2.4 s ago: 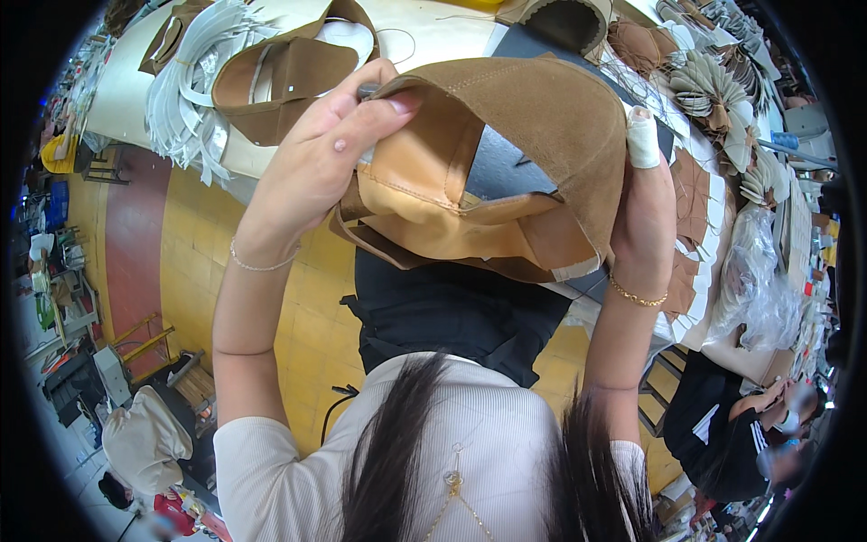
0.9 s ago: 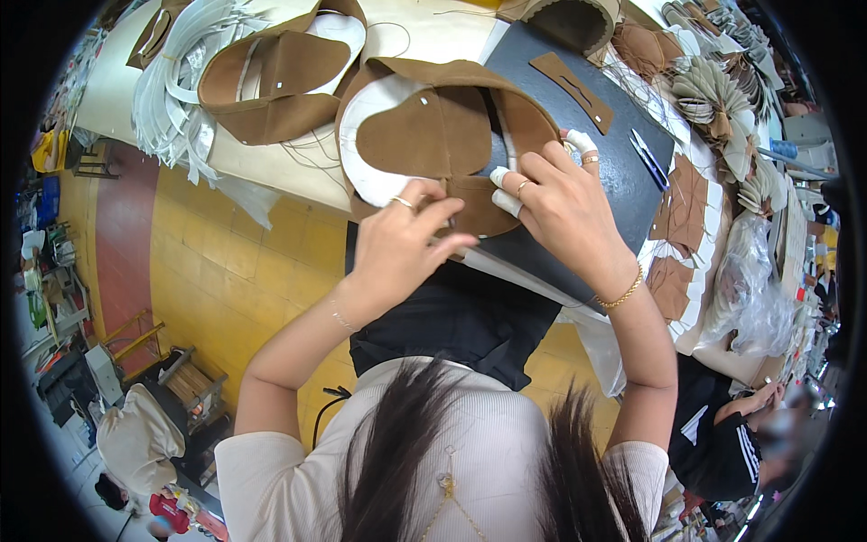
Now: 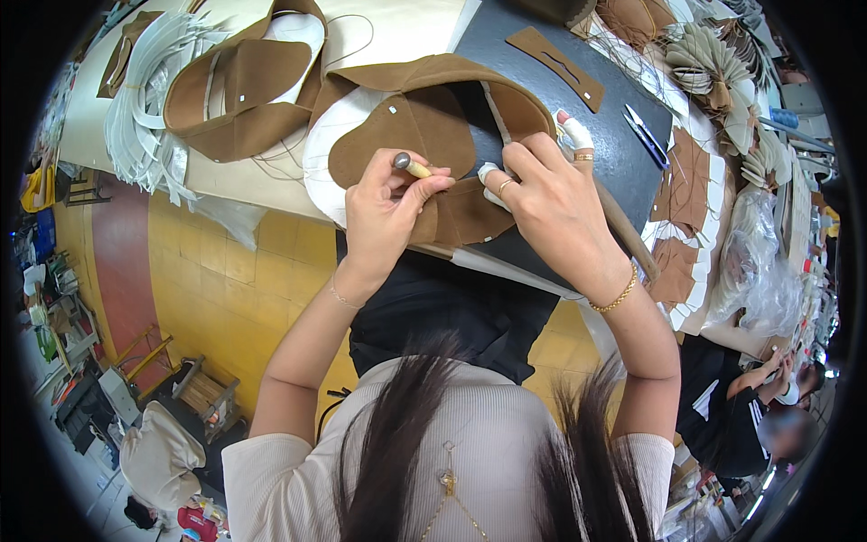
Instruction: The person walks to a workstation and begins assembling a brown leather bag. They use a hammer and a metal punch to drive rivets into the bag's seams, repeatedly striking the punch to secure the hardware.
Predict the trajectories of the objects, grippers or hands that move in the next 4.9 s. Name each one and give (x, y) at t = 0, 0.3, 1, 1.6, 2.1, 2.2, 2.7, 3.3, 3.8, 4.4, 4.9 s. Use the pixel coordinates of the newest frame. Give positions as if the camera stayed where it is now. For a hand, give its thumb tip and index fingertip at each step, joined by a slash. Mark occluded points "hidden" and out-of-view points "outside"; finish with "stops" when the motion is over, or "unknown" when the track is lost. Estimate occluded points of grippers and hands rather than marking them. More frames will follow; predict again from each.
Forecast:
brown suede shoe upper: (431, 152) (432, 150) (432, 151) (430, 151) (428, 151) (430, 148) (434, 149) (435, 149) (434, 144) (439, 174) (443, 164)
wooden-handled hammer: (623, 228) (623, 228) (615, 158) (838, 272) (622, 195) (566, 219) (505, 244) (528, 241) (531, 200) (508, 330) (505, 304)
metal punch with taped grip: (419, 169) (424, 172) (446, 175) (456, 170) (456, 172) (454, 171) (432, 155) (369, 156) (405, 177) (369, 212) (378, 206)
left hand: (436, 176)/(420, 167) (443, 178)/(429, 171) (461, 185)/(446, 177) (467, 182)/(453, 171) (465, 182)/(452, 174) (461, 182)/(450, 173) (446, 165)/(431, 167) (372, 154)/(382, 155) (420, 182)/(430, 179) (384, 216)/(392, 217) (392, 208)/(399, 208)
right hand: (511, 187)/(498, 182) (512, 188)/(499, 183) (623, 186)/(628, 163) (715, 272)/(772, 230) (593, 231)/(611, 186) (561, 237)/(576, 196) (518, 264)/(523, 250) (517, 261)/(538, 245) (533, 216)/(520, 180) (493, 336)/(471, 319) (505, 295)/(496, 276)

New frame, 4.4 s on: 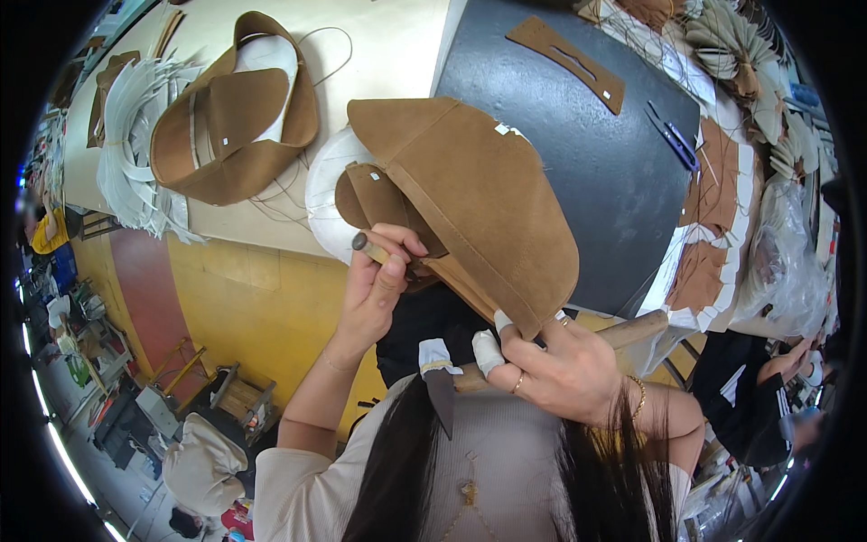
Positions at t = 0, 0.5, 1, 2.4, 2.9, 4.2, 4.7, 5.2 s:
brown suede shoe upper: (447, 203) (449, 196) (448, 161) (458, 156) stops
wooden-handled hammer: (528, 360) (523, 342) (548, 168) (539, 205) (543, 204) (790, 311) (565, 242) (522, 250)
metal punch with taped grip: (377, 252) (383, 249) (387, 211) (430, 168) (444, 174) (475, 169) (455, 173) (420, 163)
left hand: (392, 257)/(402, 252) (398, 252)/(407, 246) (411, 212)/(406, 198) (459, 181)/(450, 175) (461, 187)/(453, 181) (484, 186)/(466, 181) (477, 184)/(456, 178) (443, 168)/(432, 168)
right hand: (513, 367)/(490, 356) (524, 334)/(513, 318) (557, 191)/(552, 151) (545, 228)/(553, 197) (543, 226)/(553, 187) (695, 330)/(732, 284) (558, 270)/(573, 215) (532, 274)/(539, 251)

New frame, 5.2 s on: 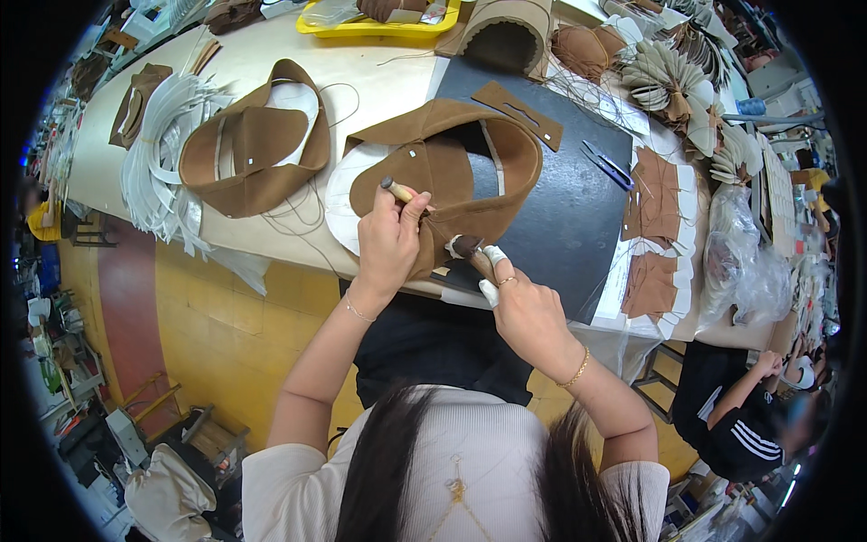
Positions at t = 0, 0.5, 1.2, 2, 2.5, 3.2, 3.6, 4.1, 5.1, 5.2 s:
wooden-handled hammer: (485, 267) (480, 259) (476, 226) (497, 236) (495, 238) (773, 319) (701, 276) (518, 252) (575, 234) (575, 244)
metal punch with taped grip: (404, 194) (150, 189) (387, 224) (413, 216) (424, 225) (460, 214) (458, 214) (422, 200) (379, 169) (399, 166)
left hand: (422, 197)/(413, 199) (197, 172)/(221, 167) (406, 222)/(400, 225) (434, 219)/(433, 218) (441, 227)/(438, 225) (462, 223)/(453, 217) (463, 222)/(453, 217) (443, 208)/(421, 209) (392, 183)/(384, 187) (407, 188)/(393, 196)
right hand: (495, 286)/(499, 268) (490, 281)/(497, 259) (482, 244)/(491, 217) (504, 255)/(513, 240) (501, 259)/(508, 231) (639, 329)/(648, 267) (604, 292)/(625, 254) (514, 273)/(525, 237) (554, 244)/(573, 237) (554, 248)/(575, 243)

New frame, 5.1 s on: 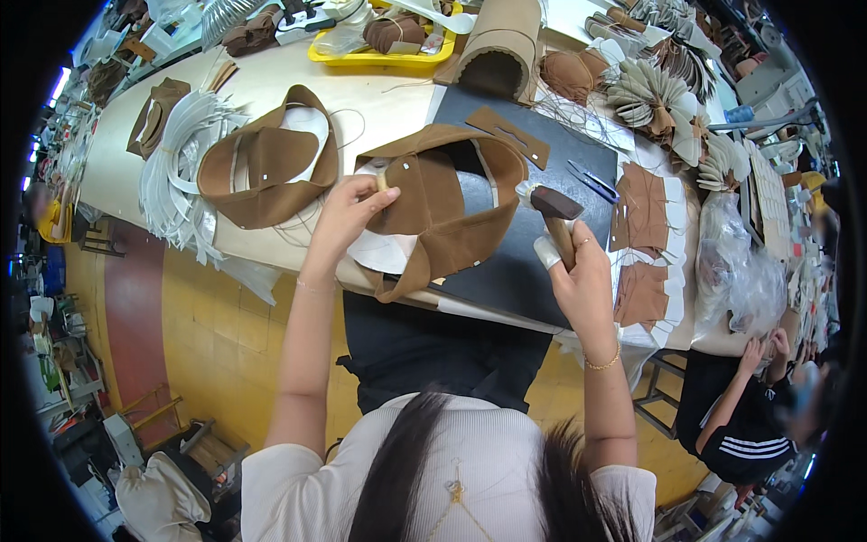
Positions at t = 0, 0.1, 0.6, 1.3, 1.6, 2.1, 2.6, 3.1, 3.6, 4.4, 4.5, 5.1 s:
brown suede shoe upper: (438, 210) (438, 211) (453, 190) (420, 221) (415, 215) (419, 211) (417, 210) (377, 222) (386, 211) (407, 219) (405, 218) (370, 212)
wooden-handled hammer: (561, 238) (561, 248) (591, 261) (539, 267) (471, 267) (481, 256) (485, 281) (464, 217) (440, 208) (478, 278) (480, 272) (452, 265)
metal punch with taped grip: (382, 183) (400, 181) (454, 111) (374, 260) (365, 256) (391, 235) (371, 234) (380, 230) (363, 214) (391, 240) (385, 239) (366, 247)
left hand: (393, 195)/(386, 200) (407, 200)/(395, 208) (474, 123)/(458, 132) (389, 255)/(388, 259) (379, 256)/(378, 259) (406, 236)/(406, 233) (384, 230)/(387, 235) (394, 230)/(397, 238) (376, 214)/(384, 226) (399, 241)/(405, 254) (394, 241)/(402, 250) (381, 246)/(379, 245)
right hand: (541, 248)/(559, 241) (541, 252)/(560, 247) (571, 266)/(582, 256) (523, 282)/(535, 264) (475, 282)/(470, 244) (486, 276)/(484, 235) (468, 257)/(472, 231) (442, 176)/(444, 155) (418, 232)/(443, 204) (458, 254)/(478, 226) (459, 249)/(476, 221) (425, 237)/(423, 220)

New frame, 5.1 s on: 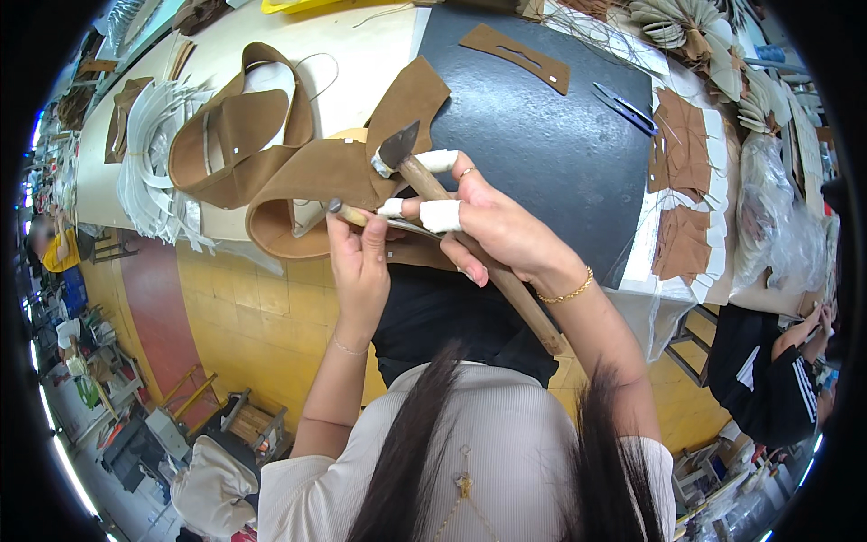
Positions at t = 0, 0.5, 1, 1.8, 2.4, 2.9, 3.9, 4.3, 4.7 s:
brown suede shoe upper: (352, 176) (346, 182) (346, 184) (373, 175) (380, 174) stops
wooden-handled hammer: (461, 230) (423, 169) (418, 168) (462, 143) (482, 223) (483, 225) (513, 208) (496, 181) (489, 200)
metal punch with taped grip: (356, 217) (356, 207) (359, 210) (414, 190) (416, 191) (401, 177) (432, 163) (414, 167) (395, 171)
left hand: (373, 214)/(372, 210) (377, 210)/(357, 218) (382, 217)/(373, 205) (419, 200)/(416, 210) (418, 205)/(415, 199) (420, 179)/(414, 171) (439, 169)/(432, 166) (447, 175)/(436, 167) (448, 175)/(435, 168)
right hand: (422, 201)/(420, 176) (428, 196)/(427, 139) (426, 199)/(419, 145) (472, 172)/(468, 126) (491, 253)/(498, 210) (491, 255)/(501, 213) (514, 232)/(517, 182) (526, 212)/(519, 162) (506, 227)/(507, 176)

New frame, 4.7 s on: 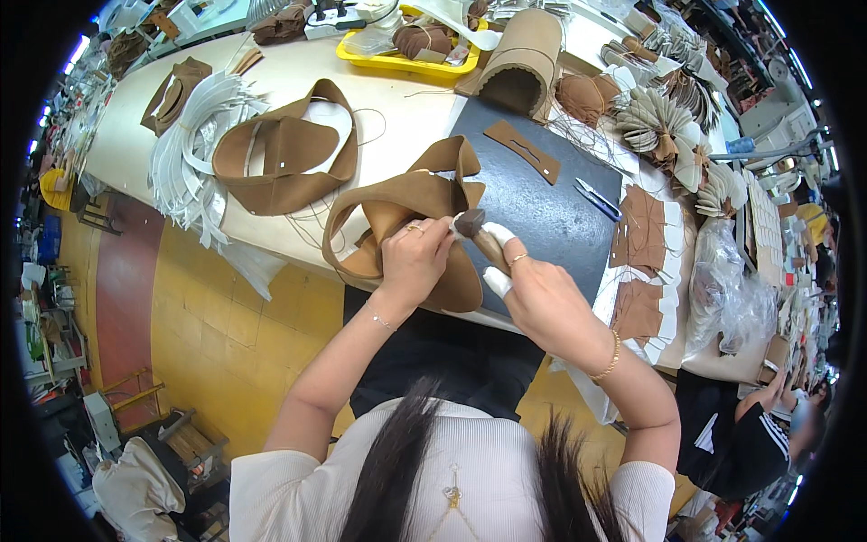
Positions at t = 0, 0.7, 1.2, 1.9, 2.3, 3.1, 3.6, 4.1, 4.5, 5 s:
brown suede shoe upper: (404, 220) (413, 221) (411, 221) (235, 187) (166, 225) (237, 242) (248, 252) (261, 258) (255, 267) (250, 288)
wooden-handled hammer: (490, 248) (548, 245) (570, 254) stops
metal punch with taped grip: (416, 220) (390, 220) (312, 265) (114, 271) (53, 336) (99, 239) (160, 167) (176, 152) (165, 157) (155, 162)
left hand: (454, 233)/(446, 225) (404, 209)/(405, 217) (321, 221)/(323, 223) (105, 200)/(94, 169) (43, 225)/(31, 213) (106, 193)/(101, 163) (104, 184)/(101, 154) (112, 182)/(112, 153) (102, 185)/(100, 159) (95, 179)/(92, 155)
right hand: (499, 271)/(505, 234) (541, 257)/(558, 229) (492, 258)/(506, 227) (358, 311)/(358, 275) (453, 294)/(451, 279) (415, 227)/(430, 154) (449, 254)/(462, 181) (465, 256)/(474, 188) (474, 268)/(488, 197) (452, 332)/(503, 224)

